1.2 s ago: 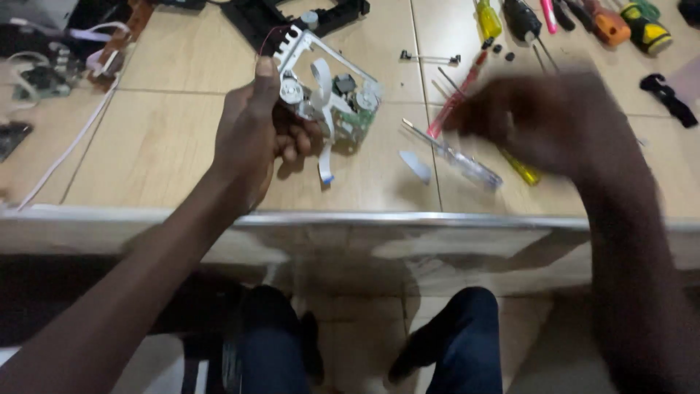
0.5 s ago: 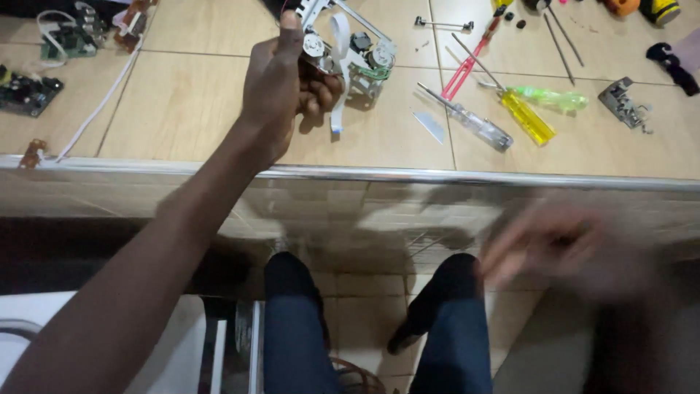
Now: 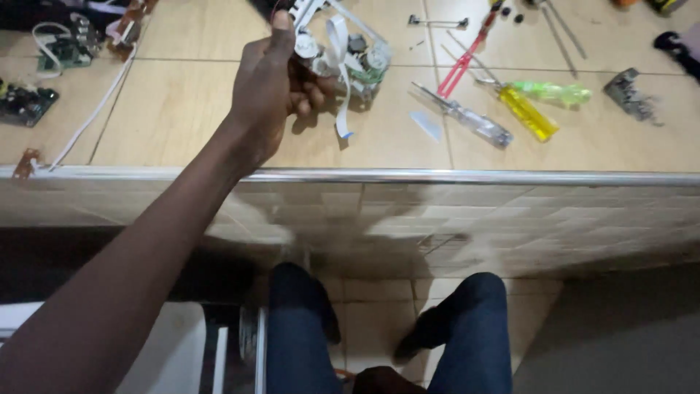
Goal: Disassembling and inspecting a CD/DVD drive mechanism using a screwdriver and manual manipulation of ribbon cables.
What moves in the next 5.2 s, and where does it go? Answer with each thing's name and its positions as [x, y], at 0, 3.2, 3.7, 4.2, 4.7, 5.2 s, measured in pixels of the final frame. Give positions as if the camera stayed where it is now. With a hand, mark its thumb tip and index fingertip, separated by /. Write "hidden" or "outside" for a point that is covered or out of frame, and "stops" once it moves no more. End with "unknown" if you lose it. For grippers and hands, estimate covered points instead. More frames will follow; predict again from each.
metal CD/DVD drive mechanism with ribbon cable: [341, 49] hidden [325, 71] [326, 99] [325, 93] [329, 89]

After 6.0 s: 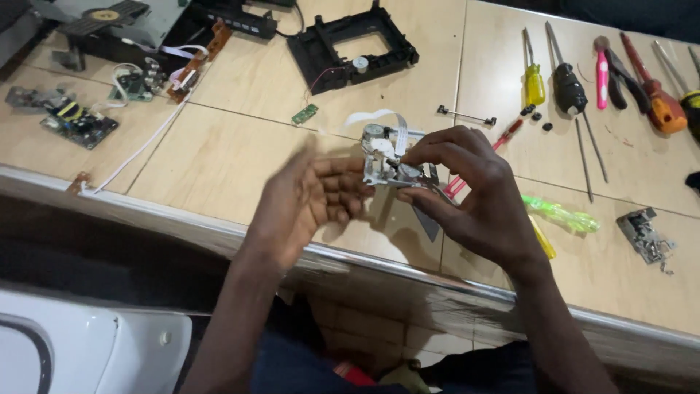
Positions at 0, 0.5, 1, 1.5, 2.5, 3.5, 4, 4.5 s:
metal CD/DVD drive mechanism with ribbon cable: [400, 159] [398, 148] [397, 140] [402, 145] [410, 149] [405, 148] stops
left hand: [319, 146]/[368, 163] [377, 174]/[386, 185] [381, 174]/[386, 180] [384, 180]/[389, 180] [387, 183]/[393, 181] [387, 179]/[390, 189] stops
right hand: [398, 194]/[404, 160] [397, 203]/[401, 163] [403, 176]/[410, 167] [426, 155]/[434, 157] [417, 149]/[419, 142] [428, 153]/[431, 148] [412, 163]/[420, 152] [440, 157]/[452, 153]

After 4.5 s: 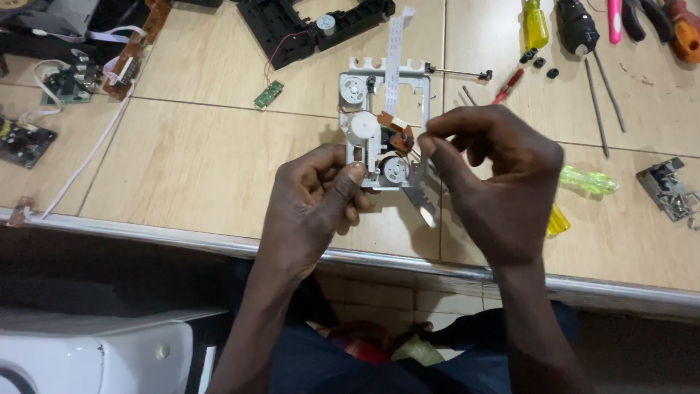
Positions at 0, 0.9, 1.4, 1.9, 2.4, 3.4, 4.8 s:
metal CD/DVD drive mechanism with ribbon cable: [383, 128] [378, 115] [389, 125] [382, 112] [378, 121] [376, 120] [373, 130]
green-handled screwdriver: [576, 178] [576, 178] [557, 168] [529, 202] [396, 200] [382, 193] [447, 165]
left hand: [364, 168]/[369, 175] [358, 161]/[364, 154] [362, 163]/[367, 148] [351, 154]/[356, 135] [346, 158]/[352, 139] [345, 164]/[350, 140] [342, 167]/[358, 157]
right hand: [426, 134]/[439, 127] [542, 200]/[537, 189] [563, 188]/[554, 159] [519, 235]/[516, 212] [412, 214]/[413, 218] [398, 199]/[381, 194] [430, 168]/[447, 173]

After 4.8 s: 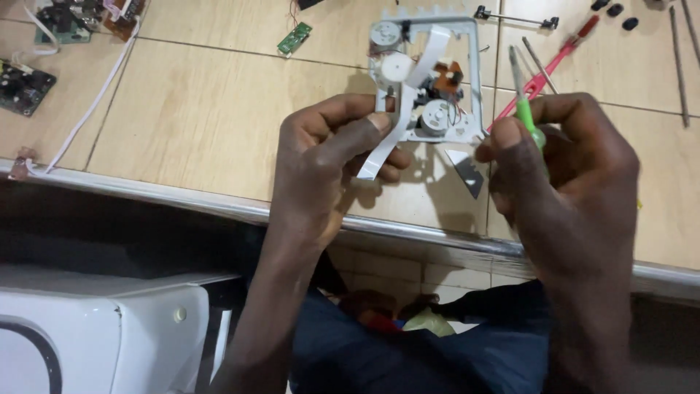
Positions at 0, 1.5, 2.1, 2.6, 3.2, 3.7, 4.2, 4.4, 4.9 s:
metal CD/DVD drive mechanism with ribbon cable: [427, 79] [456, 96] [456, 102] [585, 84] [555, 97] [537, 87] [503, 92] [492, 85] [473, 80]
green-handled screwdriver: [528, 120] [601, 60] [550, 177] outside [681, 180] [626, 182] [581, 176] [567, 169] [547, 148]
utility knife blade: [467, 172] [467, 172] [467, 172] [463, 163] [450, 149] hidden hidden hidden hidden
left hand: [386, 123]/[402, 113] [441, 152]/[453, 143] [401, 202]/[401, 182] [458, 186]/[458, 148] [449, 161]/[444, 146] [465, 183]/[466, 148] [443, 159]/[455, 154] [430, 150]/[446, 150] [418, 139]/[427, 133]
right hand: [496, 128]/[511, 135] [562, 75]/[541, 75] [490, 171]/[520, 175] [638, 158]/[678, 170] [595, 170]/[636, 174] [557, 164]/[591, 180] [511, 159]/[547, 177] [500, 149]/[537, 169] [483, 136]/[516, 152]

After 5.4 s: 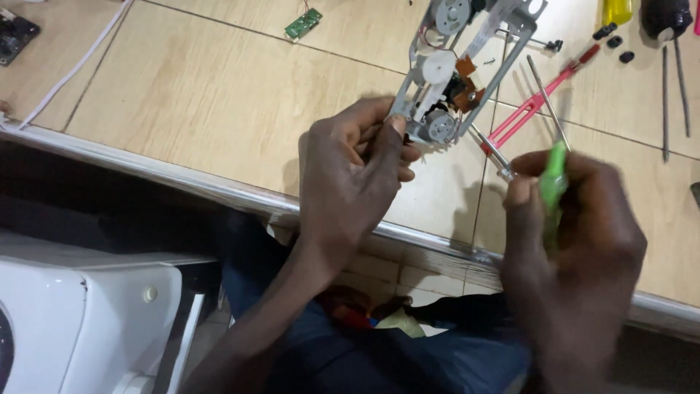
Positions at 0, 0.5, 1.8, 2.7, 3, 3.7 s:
metal CD/DVD drive mechanism with ribbon cable: [459, 66] [458, 79] [475, 87] [451, 88] [446, 85] [459, 83]
green-handled screwdriver: [553, 181] [442, 178] [454, 175] [442, 157] [466, 180] [453, 164]
left hand: [404, 118]/[419, 108] [410, 119]/[424, 111] [409, 134]/[430, 115] [399, 159]/[411, 93] [398, 147]/[407, 95] [404, 152]/[413, 95]
right hand: [516, 180]/[516, 172] [444, 189]/[420, 195] [464, 178]/[416, 188] [454, 175]/[466, 139] [463, 203]/[435, 179] [456, 186]/[448, 148]

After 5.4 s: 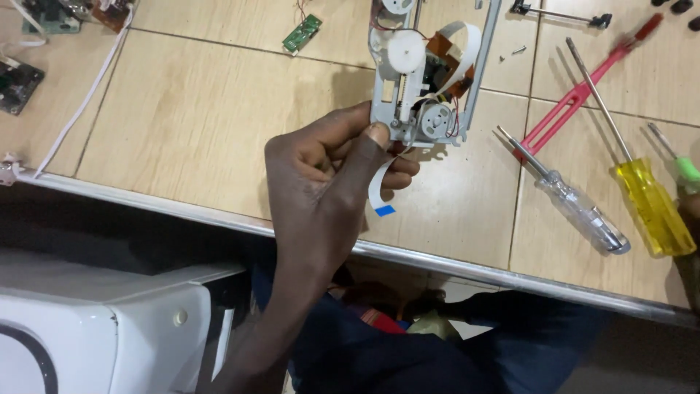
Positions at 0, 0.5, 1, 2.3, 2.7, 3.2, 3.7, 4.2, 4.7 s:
metal CD/DVD drive mechanism with ribbon cable: [429, 60] [425, 64] [333, 34] [507, 78] [524, 91] [523, 91] [529, 111] [482, 162] [490, 194]
left hand: [382, 128]/[401, 108] [388, 132]/[391, 96] [354, 120]/[354, 93] [402, 143]/[411, 127] [402, 154]/[415, 143] [407, 138]/[414, 115] [445, 152]/[451, 111] [385, 160]/[406, 109] [375, 186]/[389, 153]

